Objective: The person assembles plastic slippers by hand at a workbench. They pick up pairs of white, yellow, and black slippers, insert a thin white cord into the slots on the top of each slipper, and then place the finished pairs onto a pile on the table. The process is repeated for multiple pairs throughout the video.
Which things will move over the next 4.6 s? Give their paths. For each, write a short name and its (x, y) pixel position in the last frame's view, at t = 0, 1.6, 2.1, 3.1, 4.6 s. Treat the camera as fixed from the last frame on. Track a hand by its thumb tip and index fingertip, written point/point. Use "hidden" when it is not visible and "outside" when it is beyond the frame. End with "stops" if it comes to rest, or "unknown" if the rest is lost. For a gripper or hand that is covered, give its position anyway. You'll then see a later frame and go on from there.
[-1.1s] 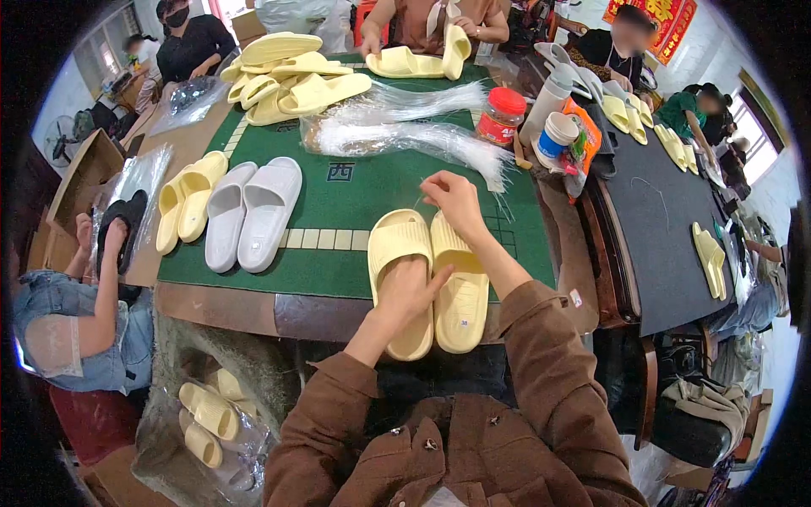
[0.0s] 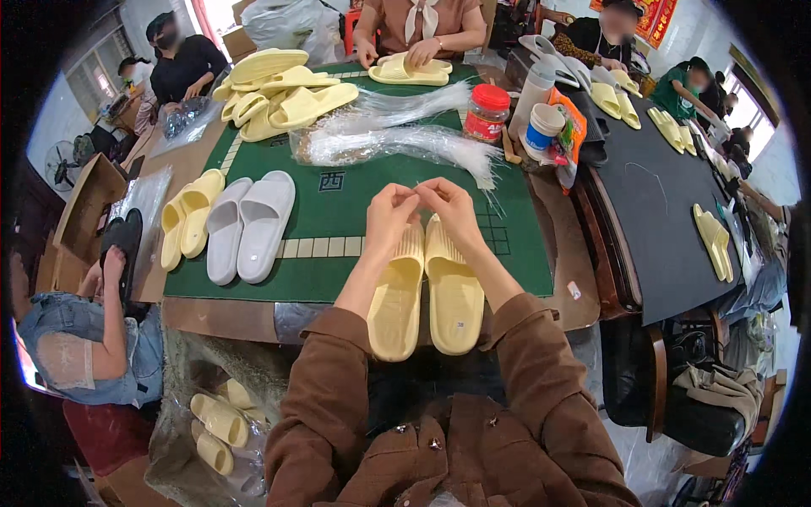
pair of yellow slippers: (426, 286) (426, 286) (426, 286) (425, 286) (262, 225)
thin white cord: (416, 191) (406, 203) (403, 208) (429, 203) hidden
left hand: (415, 196)/(414, 197) (399, 203)/(398, 204) (397, 206)/(395, 211) (439, 306)/(438, 271) (260, 237)/(254, 228)
right hand: (422, 189)/(418, 188) (411, 204)/(413, 201) (408, 205)/(411, 205) (435, 194)/(439, 186) (701, 248)/(705, 251)

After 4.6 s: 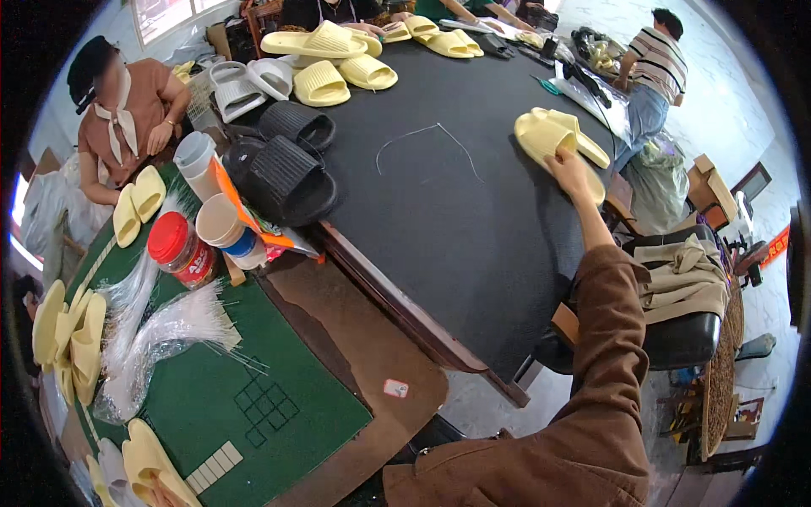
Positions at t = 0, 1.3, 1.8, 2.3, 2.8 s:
pair of yellow slippers: (152, 469) (159, 472) (166, 469) (230, 445) (216, 435)
yellow slipper: (555, 155) (481, 243) stops
yellow slipper: (574, 134) (488, 163) (515, 178) (516, 195) (528, 214)
left hand: (160, 485)/(151, 477) (165, 490)/(153, 475) (169, 481)/(156, 467) (241, 458)/(217, 440) (223, 456)/(205, 438)
right hand: (546, 157)/(552, 156) (506, 180)/(509, 173) (517, 181)/(517, 178) (532, 212)/(527, 195) (500, 447)/(504, 435)

